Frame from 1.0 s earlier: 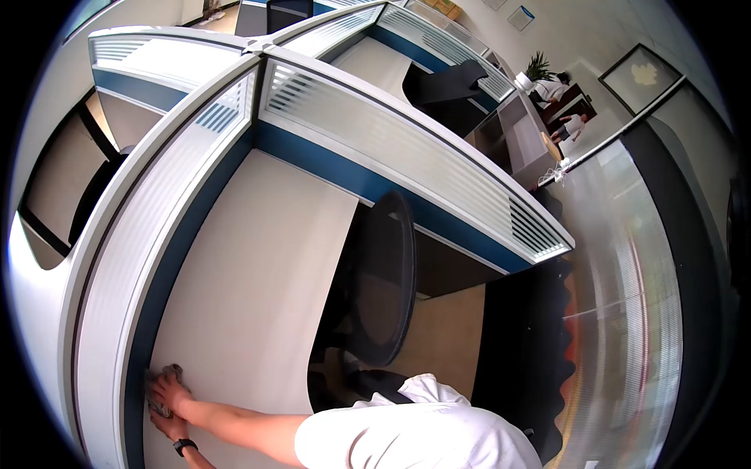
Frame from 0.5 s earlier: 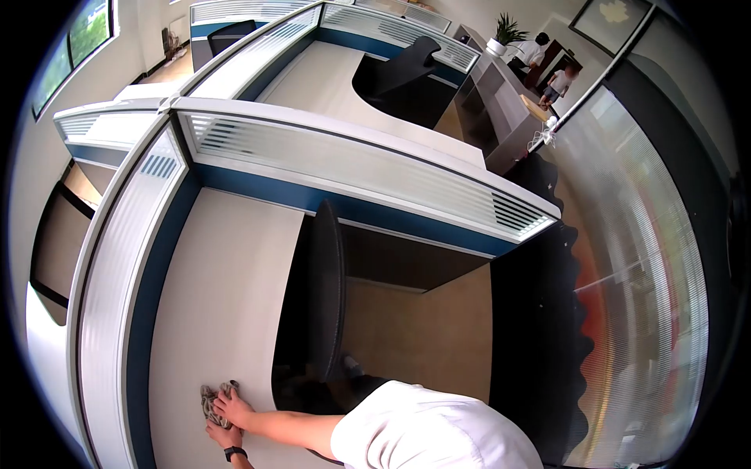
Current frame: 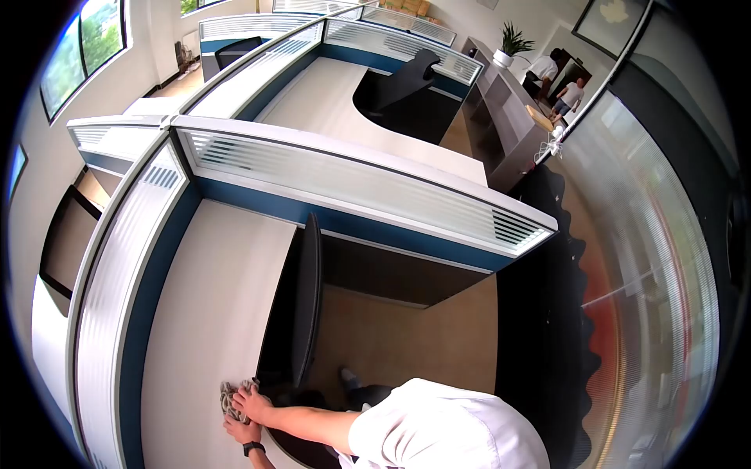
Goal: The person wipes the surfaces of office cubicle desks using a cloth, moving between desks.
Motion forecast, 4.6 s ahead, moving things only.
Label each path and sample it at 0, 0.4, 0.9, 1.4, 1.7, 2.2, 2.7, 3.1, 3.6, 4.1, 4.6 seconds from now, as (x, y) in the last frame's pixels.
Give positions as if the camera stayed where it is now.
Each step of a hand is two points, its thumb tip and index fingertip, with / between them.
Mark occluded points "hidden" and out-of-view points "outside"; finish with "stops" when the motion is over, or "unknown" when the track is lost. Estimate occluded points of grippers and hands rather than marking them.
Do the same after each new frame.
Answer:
crumpled gray cloth: (238, 400) (238, 400) (210, 385) (171, 362) (160, 352) (200, 353) (238, 354) (229, 346) (176, 292) (197, 297) (239, 271)
left hand: (254, 415)/(226, 413) (250, 410)/(224, 410) (218, 399)/(201, 397) (178, 378)/(162, 373) (162, 366)/(146, 361) (208, 377)/(187, 362) (246, 375)/(222, 365) (232, 361)/(212, 353) (181, 312)/(170, 301) (199, 318)/(189, 299) (228, 288)/(217, 271)
right hand: (246, 409)/(235, 399) (242, 410)/(232, 400) (218, 396)/(207, 385) (175, 373)/(168, 362) (159, 364)/(152, 352) (207, 370)/(195, 349) (243, 366)/(235, 353) (230, 359)/(222, 343) (183, 309)/(176, 290) (206, 316)/(202, 292) (254, 289)/(257, 267)

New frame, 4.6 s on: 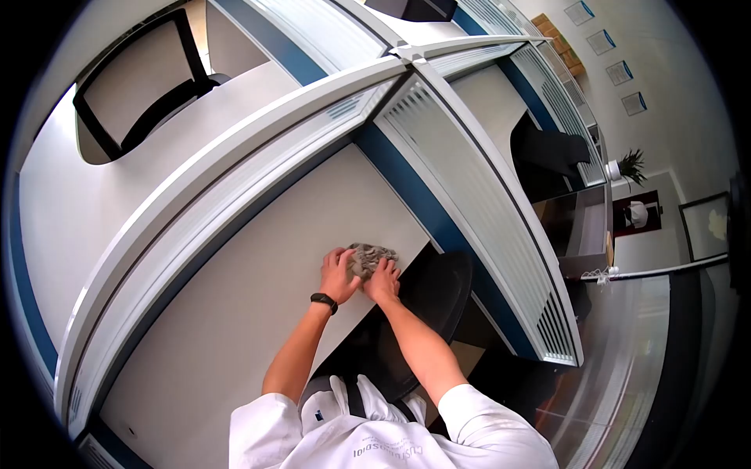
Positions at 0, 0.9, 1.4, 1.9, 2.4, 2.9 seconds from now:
crumpled gray cloth: (370, 261) (352, 169) (267, 242) (294, 334) (307, 338) (301, 340)
left hand: (357, 278)/(354, 256) (315, 295)/(312, 291) (322, 296)/(314, 282) (291, 402)/(287, 404) (354, 436)/(352, 436) (439, 426)/(440, 425)
right hand: (367, 281)/(382, 262) (335, 175)/(364, 160) (266, 270)/(272, 240) (307, 357)/(297, 330) (323, 358)/(308, 331) (307, 357)/(296, 326)

